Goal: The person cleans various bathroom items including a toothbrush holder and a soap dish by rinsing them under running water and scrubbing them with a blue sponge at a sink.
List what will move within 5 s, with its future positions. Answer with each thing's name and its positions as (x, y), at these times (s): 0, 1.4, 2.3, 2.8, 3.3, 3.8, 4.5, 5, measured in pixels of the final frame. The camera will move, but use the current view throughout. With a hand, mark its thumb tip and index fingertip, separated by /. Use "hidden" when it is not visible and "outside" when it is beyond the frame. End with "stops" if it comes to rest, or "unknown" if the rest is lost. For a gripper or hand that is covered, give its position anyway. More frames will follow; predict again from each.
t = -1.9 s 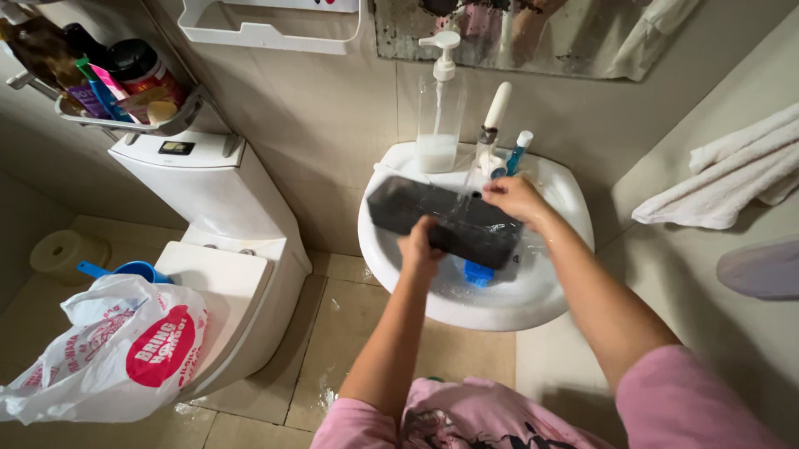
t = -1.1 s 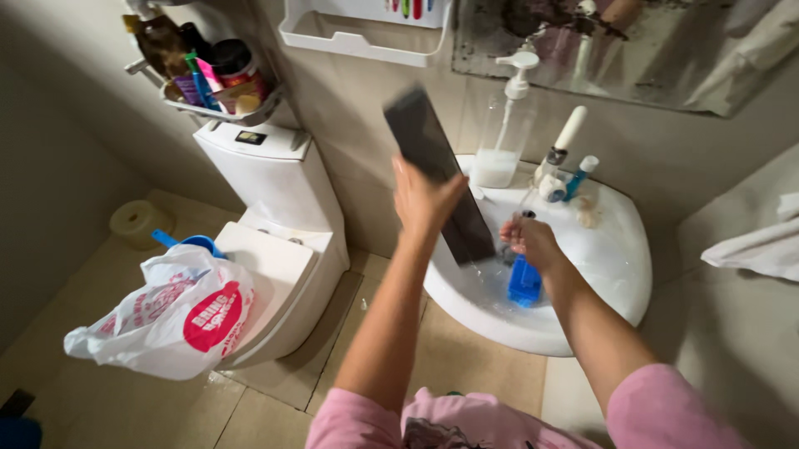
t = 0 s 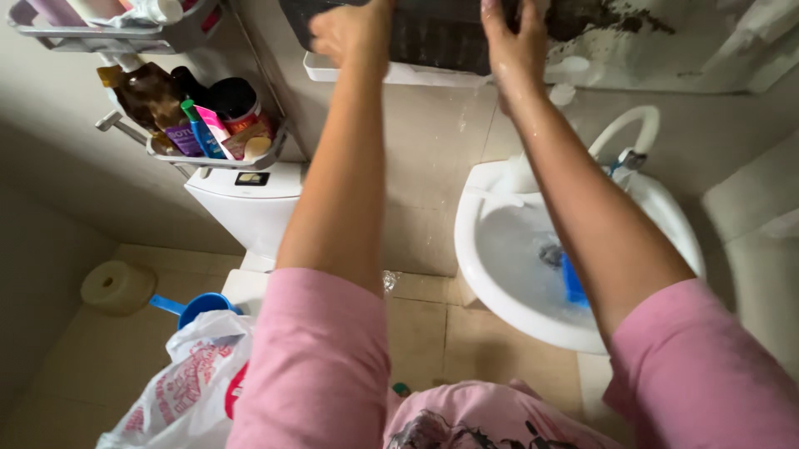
black plastic tray: (424, 31) (405, 35) (407, 29) (411, 23) (404, 33) (409, 36) (423, 35) (423, 35)
left hand: outside/(320, 14) (319, 16)/(314, 31) (340, 48)/outside (335, 29)/outside (340, 65)/(316, 22) (405, 78)/(377, 23) (595, 220)/(598, 223) (501, 223)/(502, 209)
right hand: (483, 1)/outside (491, 15)/(514, 1) (491, 48)/outside (492, 53)/(509, 10) (484, 68)/(498, 43) (478, 86)/(523, 34) (619, 222)/(617, 222) (580, 267)/(574, 257)

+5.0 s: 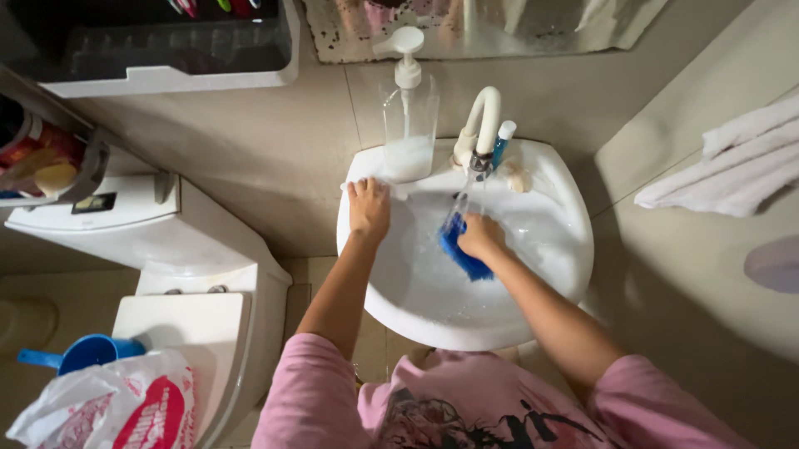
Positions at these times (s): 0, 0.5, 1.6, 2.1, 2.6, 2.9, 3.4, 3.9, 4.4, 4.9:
blue scrub brush: (464, 247) (486, 227) (419, 218) (432, 224) (468, 238) (472, 242) (444, 218) (392, 238) (329, 169) (330, 225)
small white toothbrush-like stick: (375, 188) (462, 202) hidden hidden hidden hidden hidden hidden hidden hidden
left hand: (383, 204)/(382, 188) (474, 202)/(456, 201) (258, 108)/(269, 86) (155, 18)/outside (471, 207)/(477, 216) (471, 200)/(452, 190) (463, 234)/(449, 212) (405, 225)/(391, 216) (338, 152)/(325, 138) (334, 206)/(329, 193)
right hand: (467, 235)/(462, 223) (487, 223)/(483, 211) (428, 187)/(429, 188) (449, 190)/(450, 193) (481, 202)/(483, 192) (483, 208)/(485, 199) (454, 195)/(455, 191) (453, 171)/(454, 190) (463, 181)/(449, 185) (427, 176)/(415, 179)

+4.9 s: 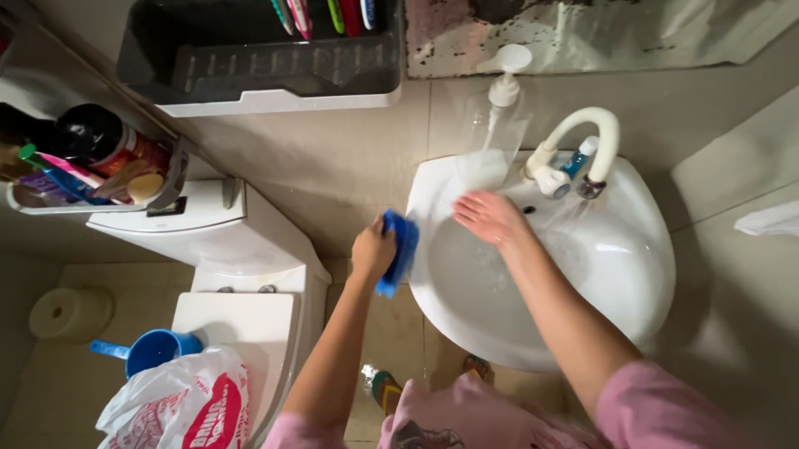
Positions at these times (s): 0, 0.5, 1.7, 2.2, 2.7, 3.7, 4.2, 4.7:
blue scrub brush: (396, 252) (473, 267) (606, 259) (516, 274) stops
small blue bottle with white cap: (579, 158) (579, 158) (579, 158) (579, 158) (577, 185) (540, 238) (534, 222) (554, 235)
left hand: (391, 229)/(383, 215) (483, 270)/(474, 255) (540, 229)/(545, 234) (529, 209)/(540, 213) (492, 210)/(497, 217) (524, 214)/(535, 219) (548, 214)/(533, 224) (567, 252)/(556, 221)
right hand: (481, 194)/(467, 197) (504, 246)/(508, 237) (588, 288)/(605, 245) (552, 223)/(563, 193) (562, 182)/(575, 163) (559, 186)/(547, 192) (553, 206)/(522, 211) (544, 220)/(528, 222)

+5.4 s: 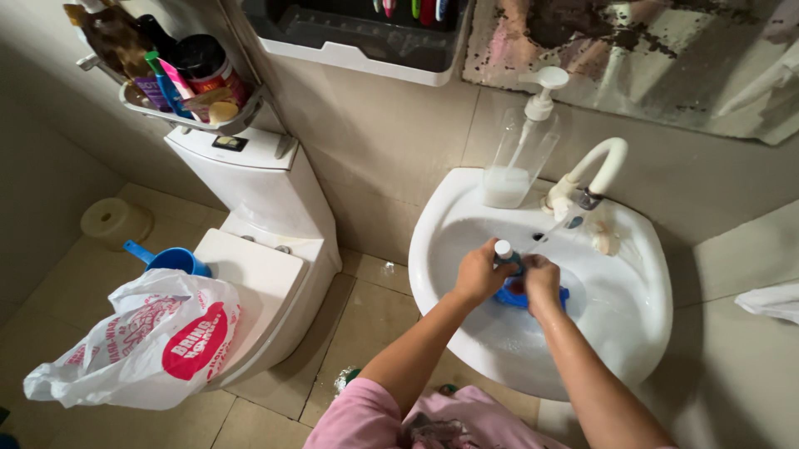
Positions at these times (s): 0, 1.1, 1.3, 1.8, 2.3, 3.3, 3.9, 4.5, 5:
blue scrub brush: (522, 297) (522, 297) (522, 297) (519, 305) (545, 266) (530, 271) (451, 258) (432, 263) (406, 257)
small blue bottle with white cap: (507, 259) outside outside stops
left hand: (514, 267)/(504, 251) outside (326, 141)/(323, 140) (557, 262)/(558, 261) (536, 263)/(514, 258) (520, 278)/(505, 235) (443, 260)/(438, 246) (424, 268)/(423, 255) (404, 264)/(396, 252)
right hand: (526, 258)/(517, 260) (553, 257)/(546, 255) (554, 250)/(550, 249) (526, 320)/(531, 303) (543, 260)/(547, 265) (524, 268)/(521, 246) (535, 249)/(528, 255) (573, 184)/(569, 186) (551, 194)/(565, 188)

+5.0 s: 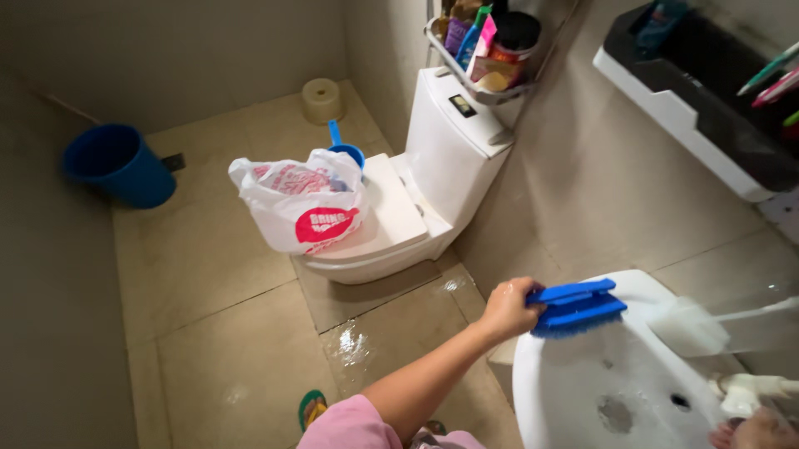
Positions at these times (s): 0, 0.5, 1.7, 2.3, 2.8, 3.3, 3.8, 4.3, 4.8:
blue scrub brush: (577, 308) (446, 264) (408, 212) (375, 196) (334, 175) (334, 175) (334, 175) hidden hidden
white plastic bag with red print: (303, 200) (303, 200) (335, 200) (321, 178) (261, 91) (294, 124) (299, 135) (321, 166) (392, 169)
left hand: (540, 305)/(541, 290) (433, 269)/(433, 256) (303, 188)/(255, 191) (290, 181)/(293, 183) (213, 109)/(199, 114) (268, 110)/(278, 105) (245, 107)/(266, 101) (278, 165)/(300, 168) (334, 192)/(339, 195)
right hand: (732, 373)/(752, 381) (668, 365)/(718, 371) (422, 230)/(435, 225) (337, 199)/(345, 170) (293, 75)/(291, 61) (303, 120)/(308, 108) (343, 146)/(327, 159) (347, 166)/(349, 158) (371, 190)/(415, 165)

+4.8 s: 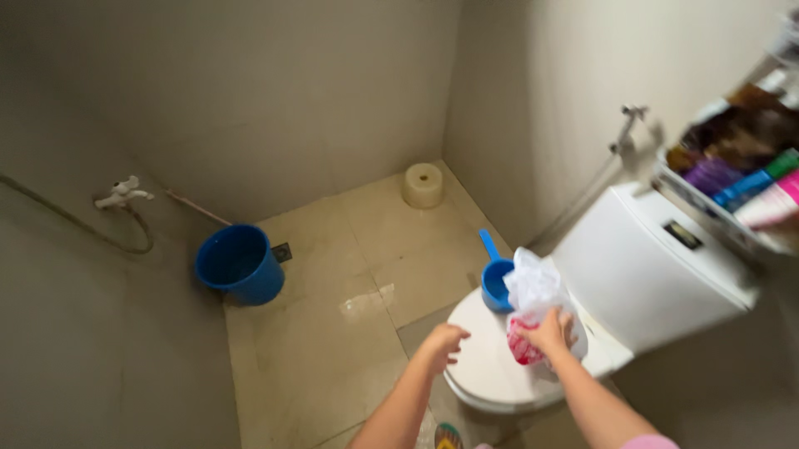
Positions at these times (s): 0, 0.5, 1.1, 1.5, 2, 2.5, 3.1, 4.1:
white plastic bag with red print: (537, 306) (537, 323) hidden hidden hidden hidden hidden hidden
white oval soap dish with blue soap pieces: hidden hidden outside outside (388, 90) (441, 93) (441, 84) (421, 64)
left hand: (469, 334)/(467, 333) (439, 293)/(442, 296) (356, 110)/(350, 96) (354, 80)/(350, 72) (369, 114)/(358, 121) (420, 123)/(403, 106) (389, 84)/(395, 94) (366, 71)/(371, 71)
right hand: (511, 329)/(562, 299) (469, 304)/(469, 305) (362, 94)/(366, 63) (355, 78)/(354, 50) (416, 100)/(406, 108) (459, 110)/(454, 102) (481, 72)/(477, 69) (463, 63)/(469, 50)

